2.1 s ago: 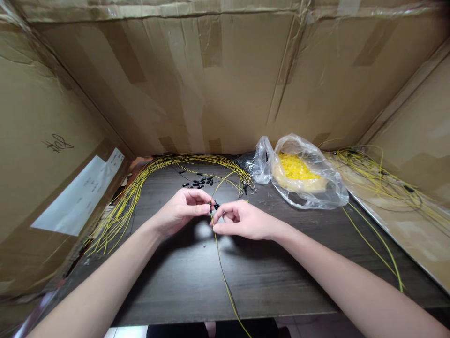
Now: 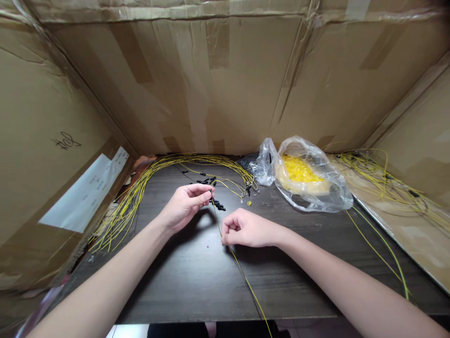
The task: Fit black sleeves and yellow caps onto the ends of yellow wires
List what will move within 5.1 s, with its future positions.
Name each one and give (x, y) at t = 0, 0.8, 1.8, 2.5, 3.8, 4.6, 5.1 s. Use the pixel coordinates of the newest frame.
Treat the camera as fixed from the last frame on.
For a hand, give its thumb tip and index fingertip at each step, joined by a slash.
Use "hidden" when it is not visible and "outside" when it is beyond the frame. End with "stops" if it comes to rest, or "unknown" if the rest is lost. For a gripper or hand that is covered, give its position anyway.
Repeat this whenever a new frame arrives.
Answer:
yellow wire: (233, 255) (234, 259) (239, 266) (237, 271) stops
small black sleeve: (212, 197) (216, 200) (216, 202) stops
left hand: (212, 196)/(213, 188) (217, 201)/(217, 193) (216, 199)/(217, 192) (219, 203)/(221, 195) stops
right hand: (225, 246)/(228, 246) (219, 219)/(221, 222) (224, 229)/(226, 233) (221, 226)/(226, 226) (218, 231)/(224, 230) (219, 218)/(221, 224) (216, 220)/(220, 226)

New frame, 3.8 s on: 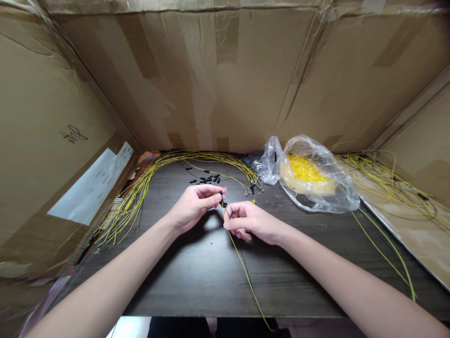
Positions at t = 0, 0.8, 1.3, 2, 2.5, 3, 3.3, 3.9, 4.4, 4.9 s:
small yellow cap: (254, 201) (254, 201) (254, 201) (254, 201) (253, 201) (252, 202) (247, 201) (234, 200) (231, 201) (229, 200)
left hand: (223, 199)/(223, 192) (224, 201)/(225, 194) (223, 200)/(224, 193) (223, 199)/(223, 192) (222, 198)/(223, 191) (221, 194)/(222, 187) (221, 194)/(223, 187) (226, 201)/(225, 193) (228, 202)/(226, 196) (230, 205)/(229, 199)
right hand: (223, 228)/(229, 227) (224, 215)/(225, 220) (221, 216)/(225, 222) (220, 220)/(224, 226) (233, 201)/(234, 211) (258, 201)/(252, 200) (250, 201)/(250, 202) (236, 193)/(234, 193) (232, 200)/(233, 195) (230, 205)/(231, 200)

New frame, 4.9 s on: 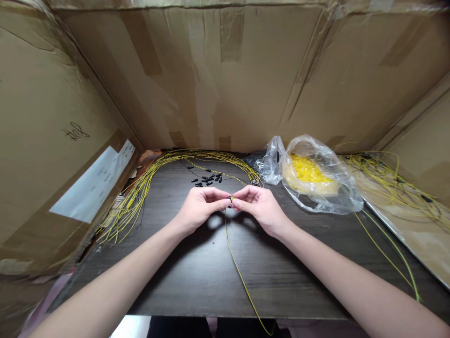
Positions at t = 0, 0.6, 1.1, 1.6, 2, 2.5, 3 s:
small yellow cap: (232, 199) (232, 202) (232, 208) (232, 214) (234, 215) (235, 212) (230, 192)
left hand: (233, 204)/(232, 198) (233, 207)/(232, 204) (234, 214)/(231, 211) (234, 219)/(232, 217) (235, 221)/(233, 218) (238, 217)/(236, 214) (230, 197)/(227, 190)
right hand: (233, 204)/(234, 199) (235, 205)/(233, 208) (241, 210)/(235, 219) (232, 220)/(237, 219) (234, 221)/(239, 222) (237, 218)/(242, 217) (230, 207)/(230, 210)

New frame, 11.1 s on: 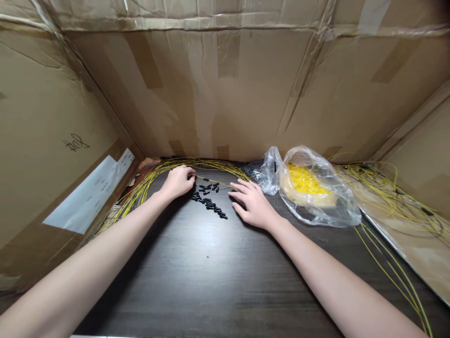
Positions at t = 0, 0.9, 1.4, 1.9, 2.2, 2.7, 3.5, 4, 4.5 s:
pile of black sleeves: (209, 198) (214, 199) (215, 202) (211, 203) (215, 204) (220, 211) (200, 200) stops
yellow wire: hidden hidden hidden hidden hidden (207, 179) (206, 179) (206, 179) (197, 179)
left hand: (193, 177)/(196, 175) (202, 182)/(209, 183) (200, 187)/(211, 184) (189, 190)/(201, 183) (206, 195)/(209, 189) (222, 205)/(226, 195) (243, 201)/(242, 206) (239, 203)/(238, 208) (230, 210)/(231, 213)
right hand: (234, 204)/(229, 195) (226, 210)/(223, 192) unknown

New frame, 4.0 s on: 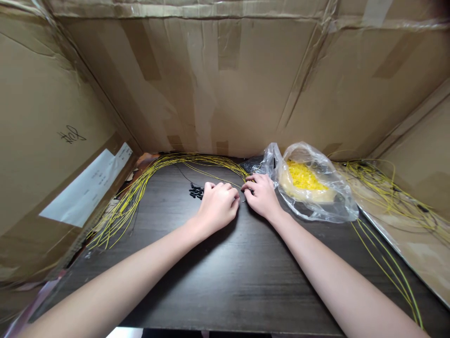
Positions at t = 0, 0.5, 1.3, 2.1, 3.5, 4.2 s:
yellow wire: (205, 174) (196, 174) (192, 178) (193, 182) (173, 153) (184, 244)
left hand: (237, 198)/(237, 203) (229, 204)/(230, 208) (233, 224)/(239, 224) (201, 187)/(206, 187) (171, 164)/(173, 165) (201, 233)/(197, 238)
right hand: (247, 189)/(242, 192) (244, 190)/(240, 185) (229, 193)/(234, 208) (238, 201)/(240, 207) (253, 181)/(252, 186) (214, 160)/(214, 129)

